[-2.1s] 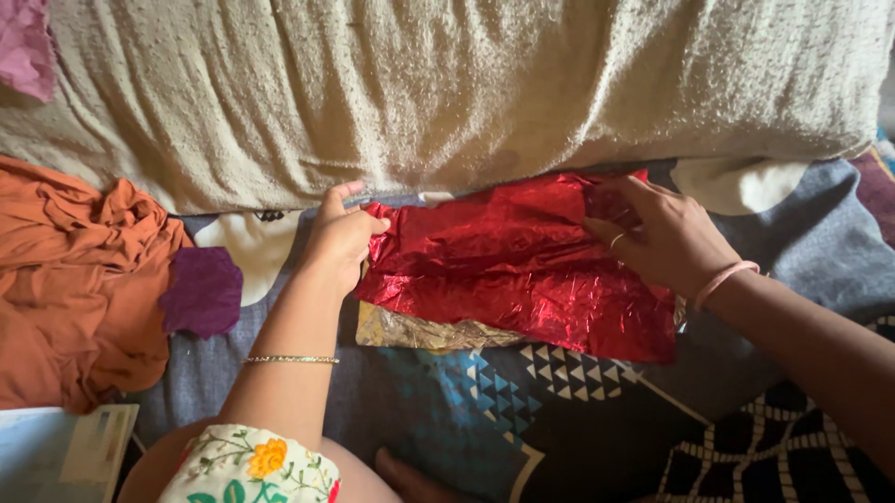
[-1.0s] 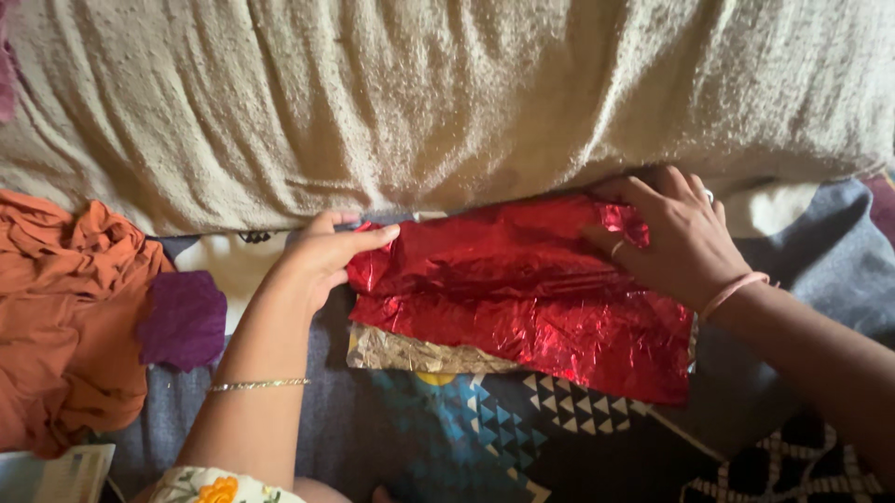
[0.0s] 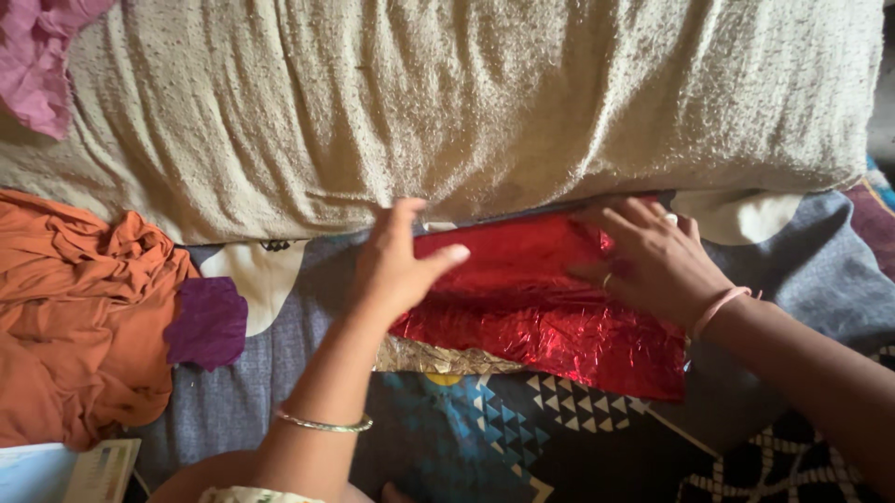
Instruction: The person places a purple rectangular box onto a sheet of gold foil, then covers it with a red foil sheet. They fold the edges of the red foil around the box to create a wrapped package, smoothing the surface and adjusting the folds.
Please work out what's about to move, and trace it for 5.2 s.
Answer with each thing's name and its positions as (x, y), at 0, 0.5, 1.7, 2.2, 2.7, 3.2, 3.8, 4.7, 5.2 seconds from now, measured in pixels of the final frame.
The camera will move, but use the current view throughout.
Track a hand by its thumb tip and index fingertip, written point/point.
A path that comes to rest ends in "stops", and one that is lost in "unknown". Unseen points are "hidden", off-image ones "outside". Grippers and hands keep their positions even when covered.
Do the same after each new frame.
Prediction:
red foil-wrapped bundle: (531, 296) (528, 295) hidden outside outside outside outside outside outside
left hand: (459, 252)/(417, 202) (458, 284)/(467, 225) unknown
right hand: (605, 283)/(586, 216) (576, 280)/(573, 197) unknown

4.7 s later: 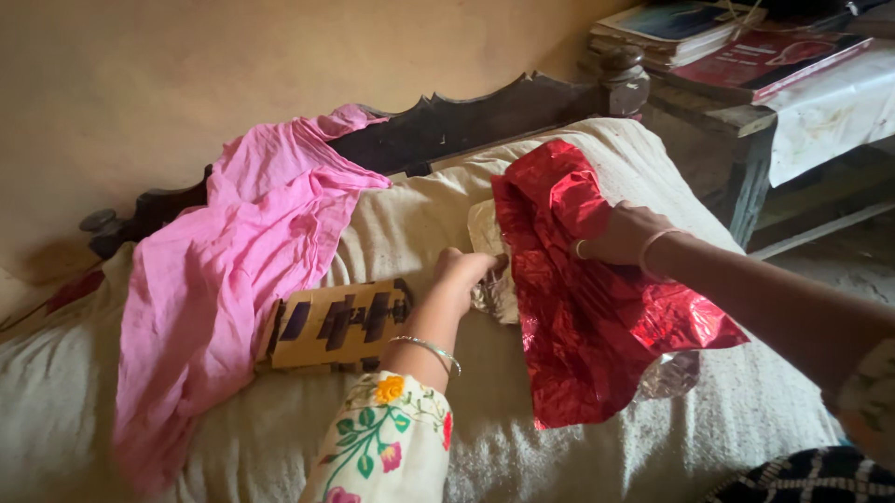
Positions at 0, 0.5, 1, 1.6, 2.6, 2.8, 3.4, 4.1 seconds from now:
red foil-wrapped bundle: (594, 286) (591, 281) (530, 276) (541, 273) stops
gold foil packet with purple tape: (492, 263) (475, 259) (330, 185) (376, 189) (304, 206) (303, 217) (347, 244) (349, 252)
left hand: (497, 261)/(481, 265) (486, 249)/(485, 253) (336, 185)/(337, 184) (394, 189)/(394, 192) (346, 216)/(337, 192) (351, 211)/(345, 187) (386, 234)/(363, 231) (383, 244)/(388, 235)
right hand: (577, 251)/(623, 230) (579, 241)/(611, 232) (493, 249)/(497, 211) (444, 166)/(445, 190) (415, 191)/(406, 179) (401, 184)/(405, 176) (408, 198)/(419, 189) (403, 210)/(409, 206)

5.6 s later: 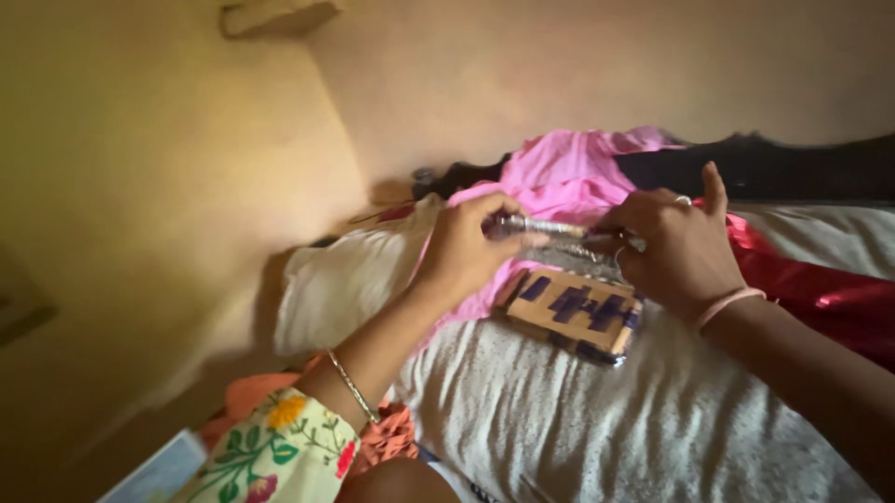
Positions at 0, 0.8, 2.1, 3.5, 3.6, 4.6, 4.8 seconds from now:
gold foil packet with purple tape: (552, 240) (194, 306) outside outside outside hidden hidden
left hand: (541, 245)/(518, 222) (125, 288)/(99, 263) outside outside unknown
right hand: (598, 244)/(602, 237) (231, 304)/(229, 280) outside outside outside unknown

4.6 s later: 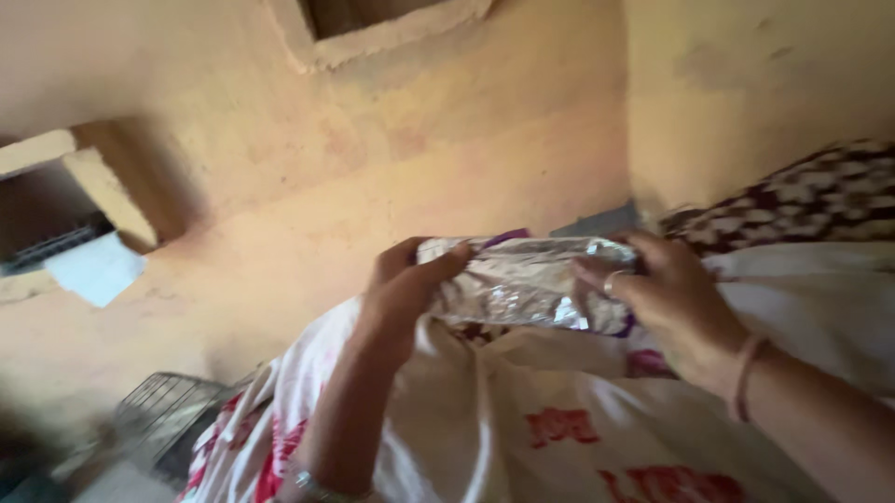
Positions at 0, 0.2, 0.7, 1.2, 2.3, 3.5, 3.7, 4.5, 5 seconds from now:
gold foil packet with purple tape: (529, 284) (420, 321) (421, 369) (427, 385) (434, 380) (362, 332) (353, 348) (387, 349) (386, 346)
left hand: (464, 251)/(464, 252) (356, 290)/(364, 290) (375, 348)/(383, 345) (379, 362)/(379, 359) (377, 365)/(372, 358) (338, 375)/(318, 362) (364, 374)/(356, 364) (419, 394)/(417, 367) (463, 405)/(431, 373)
right hand: (590, 276)/(583, 267) (475, 310)/(471, 294) (461, 361)/(461, 361) (467, 371)/(468, 375) (487, 389)/(480, 378) (461, 387)/(490, 327) (438, 393)/(463, 335) (460, 398)/(473, 354) (501, 403)/(500, 366)

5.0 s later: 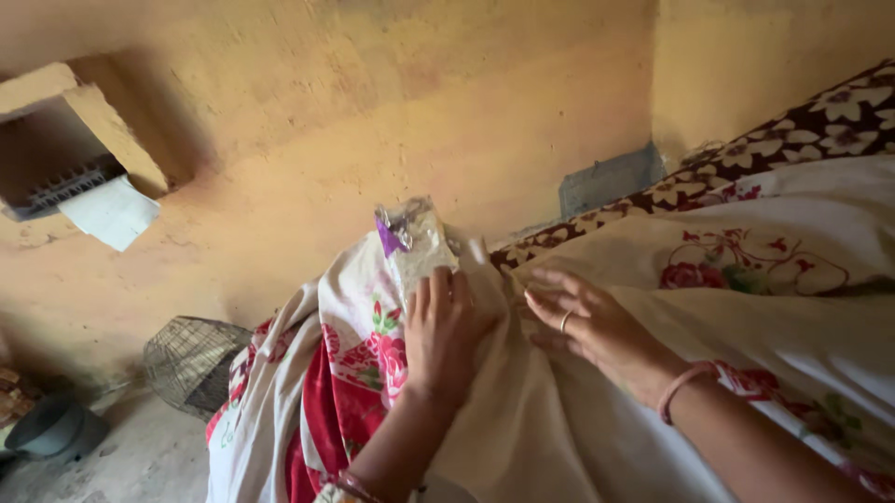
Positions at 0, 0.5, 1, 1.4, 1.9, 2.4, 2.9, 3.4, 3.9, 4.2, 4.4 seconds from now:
gold foil packet with purple tape: (418, 258) (417, 268) (416, 253) (444, 266) (449, 263) (443, 277) (443, 277) hidden hidden hidden hidden
left hand: (495, 315)/(463, 285) (526, 303)/(474, 247) (461, 269)/(385, 229) (472, 298)/(399, 242) (498, 288)/(404, 227) (588, 315)/(561, 245) outside outside unknown
right hand: (536, 307)/(531, 279) (553, 289)/(561, 241) (579, 280)/(590, 237) (572, 285)/(583, 238) (565, 293)/(581, 239) (582, 289)/(601, 218) outside unknown

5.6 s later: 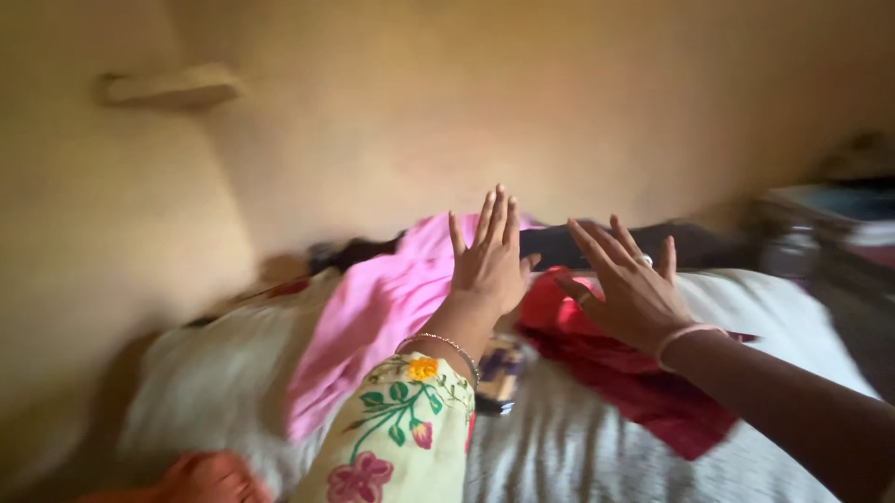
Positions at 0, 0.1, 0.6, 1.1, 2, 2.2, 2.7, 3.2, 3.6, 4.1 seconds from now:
red foil-wrapped bundle: (622, 366) (622, 366) (622, 366) (622, 366) (622, 366) (622, 366) (622, 366) (611, 314) (658, 333) (680, 329)
cardboard box with purple tape: (495, 373) (495, 373) (495, 373) (446, 348) (328, 273) (336, 294) (331, 303) stops
pink garment: (378, 314) (378, 314) (378, 314) (378, 314) (414, 283) (422, 286) (417, 286) (412, 278) (423, 283) (423, 283)
left hand: (537, 256)/(509, 197) (572, 262)/(541, 205) (551, 387)/(526, 320) (517, 394)/(504, 328) (346, 305)/(356, 281) (372, 326)/(367, 301) (496, 333)/(495, 305) (451, 320)/(439, 300) (622, 366)/(617, 283) (616, 383)/(602, 316)
right hand: (566, 289)/(575, 221) (610, 306)/(617, 236) (586, 382)/(595, 316) (534, 372)/(525, 313) (433, 323)/(439, 279) (432, 336)/(443, 292) (511, 333)/(500, 283) (603, 356)/(633, 291) (627, 370)/(639, 319) (623, 377)/(636, 321)

